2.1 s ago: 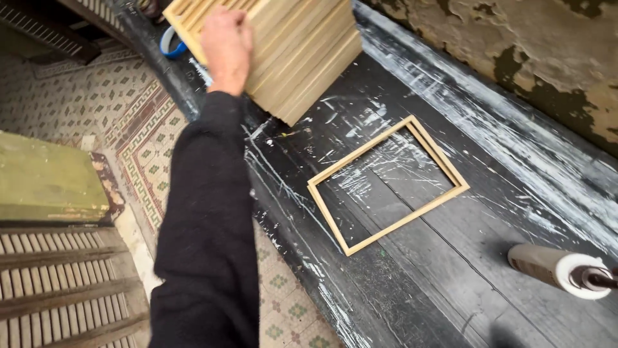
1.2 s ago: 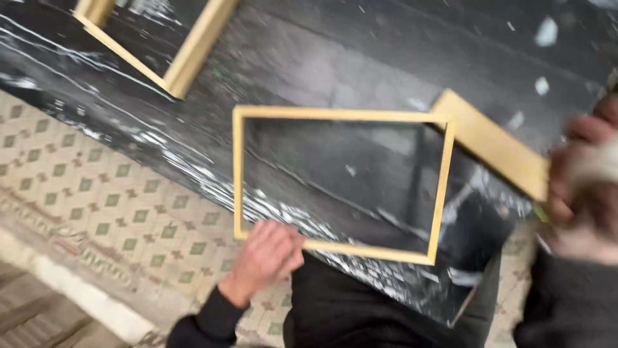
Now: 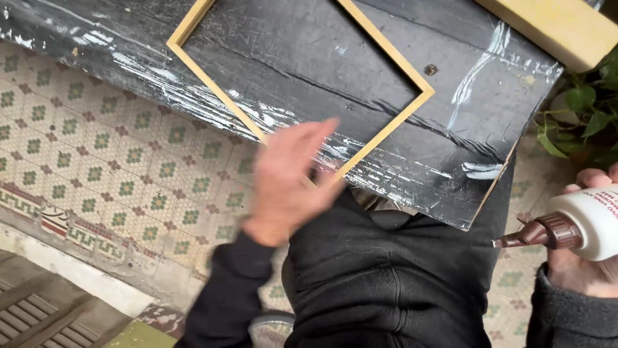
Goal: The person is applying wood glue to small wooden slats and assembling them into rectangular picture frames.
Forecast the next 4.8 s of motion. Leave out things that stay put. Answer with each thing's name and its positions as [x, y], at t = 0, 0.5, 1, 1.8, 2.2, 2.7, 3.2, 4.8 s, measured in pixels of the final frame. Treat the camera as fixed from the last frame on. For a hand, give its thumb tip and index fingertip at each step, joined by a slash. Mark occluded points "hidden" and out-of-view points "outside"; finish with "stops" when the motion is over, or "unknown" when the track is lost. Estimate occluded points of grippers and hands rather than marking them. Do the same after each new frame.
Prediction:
rectangular wooden frame: [301, 68] [332, 79] [328, 71] [351, 97] [330, 86] [329, 96] [333, 103] [353, 124]
white glue bottle with brown nozzle: [584, 224] hidden hidden [589, 261] [574, 260] [556, 192] [545, 193] [518, 186]
left hand: [328, 162]/[332, 125] [347, 166]/[357, 146] [471, 143]/[467, 123] [402, 155]/[417, 113] [370, 180]/[376, 151] [447, 189]/[416, 171] [452, 190]/[418, 171] [430, 184]/[426, 171]

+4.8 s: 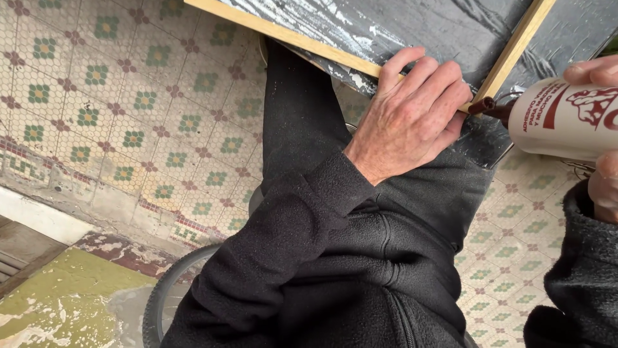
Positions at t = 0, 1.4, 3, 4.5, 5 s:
rectangular wooden frame: [377, 29] outside [413, 1] [412, 20] [406, 6]
white glue bottle with brown nozzle: [565, 118] outside [597, 100] [589, 92] [612, 136]
left hand: [457, 114]/[462, 95] [458, 139]/[499, 104] [514, 105]/[490, 17] [461, 94]/[500, 30] [467, 89]/[496, 38]
right hand: [573, 144]/[582, 84] outside outside/[609, 76] [598, 121]/[600, 68] unknown

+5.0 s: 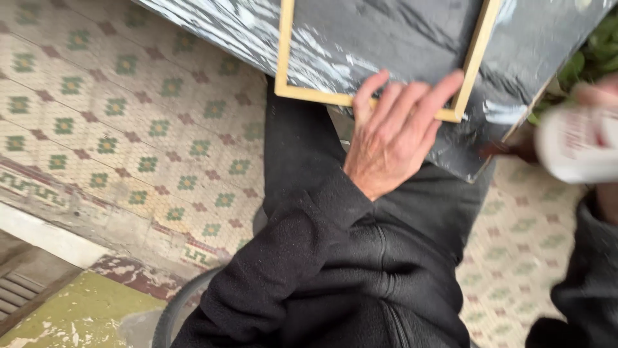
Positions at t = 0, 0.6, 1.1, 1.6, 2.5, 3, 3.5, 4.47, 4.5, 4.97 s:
rectangular wooden frame: [381, 43] [382, 20] [381, 9] [381, 9] outside [275, 154] [195, 109] [176, 189] [177, 189] [170, 205]
white glue bottle with brown nozzle: [577, 155] [616, 189] [605, 202] [572, 201] outside [603, 153] [609, 114] outside outside outside
left hand: [438, 115]/[452, 73] [427, 129]/[473, 111] [315, 119]/[358, 125] [285, 148]/[340, 139] [430, 156]/[453, 132] [393, 254]/[364, 217] [409, 229]/[392, 230] [428, 227]/[429, 233] [429, 227]/[430, 233] [423, 222]/[428, 225]

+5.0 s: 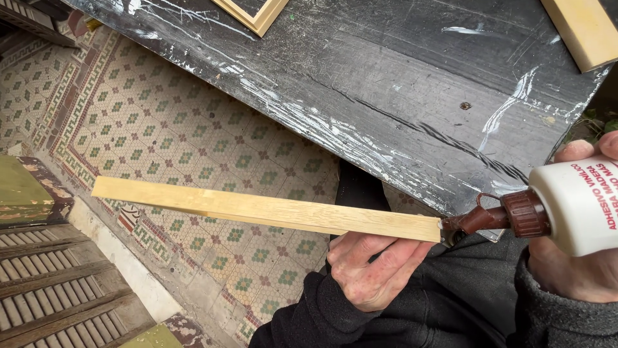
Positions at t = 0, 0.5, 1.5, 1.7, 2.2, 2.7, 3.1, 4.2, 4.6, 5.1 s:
rectangular wooden frame: [270, 211] [214, 208] [295, 187] [301, 197] [311, 196] [315, 196] [307, 195] [291, 192] [272, 224] [264, 256]
white glue bottle with brown nozzle: [575, 205] outside hidden hidden outside hidden hidden hidden hidden hidden
left hand: [426, 241]/[421, 232] [366, 211]/[348, 209] [333, 195]/[312, 184] [337, 209]/[313, 190] [366, 232]/[341, 209] [386, 239]/[361, 217] [385, 235]/[365, 217] [358, 226]/[333, 213] [242, 239]/[224, 229] [301, 265]/[287, 225]
right hand: outside/[598, 171] outside unknown

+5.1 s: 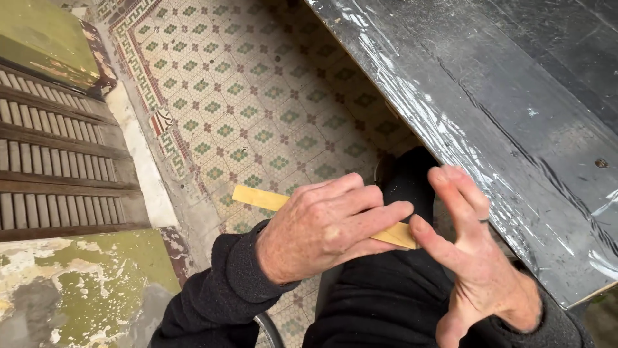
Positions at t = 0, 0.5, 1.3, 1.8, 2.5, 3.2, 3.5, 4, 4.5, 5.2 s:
rectangular wooden frame: [326, 218] [343, 211] [348, 213] [362, 207] [371, 210] [344, 207] [340, 205] [345, 208] [342, 205] [341, 194]
left hand: [390, 246]/[405, 203] [413, 257]/[430, 216] [412, 265]/[437, 222] [289, 179]/[295, 146] [301, 198]/[287, 140] [418, 260]/[422, 206] [415, 256]/[420, 204] [423, 268]/[427, 215] [417, 267]/[425, 214] [247, 173]/[280, 148]
right hand: outside/[413, 221] outside/[442, 233] outside/[474, 297] [469, 301]/[547, 186] [387, 243]/[471, 170] [440, 345]/[443, 232] outside/[442, 252] outside/[448, 253] [502, 334]/[475, 307] [437, 261]/[530, 197]

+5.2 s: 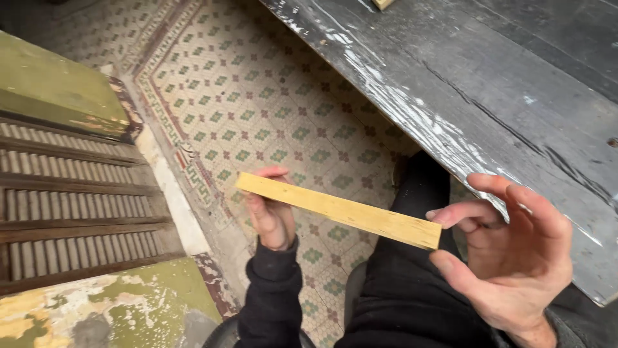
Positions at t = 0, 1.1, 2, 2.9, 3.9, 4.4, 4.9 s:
rectangular wooden frame: [338, 210] [346, 219] [350, 213] [350, 215] [351, 214] [349, 218] [352, 220]
left hand: [250, 201]/[281, 172] [423, 246]/[413, 196] [429, 251]/[426, 201] [430, 251]/[424, 199] [424, 248]/[418, 199] [427, 245]/[418, 197] [430, 245]/[420, 199]
right hand: [438, 266]/[516, 192] [449, 321]/[450, 218] outside/[453, 235] outside/[453, 233] [554, 333]/[490, 228] outside/[495, 259] outside/[453, 227]

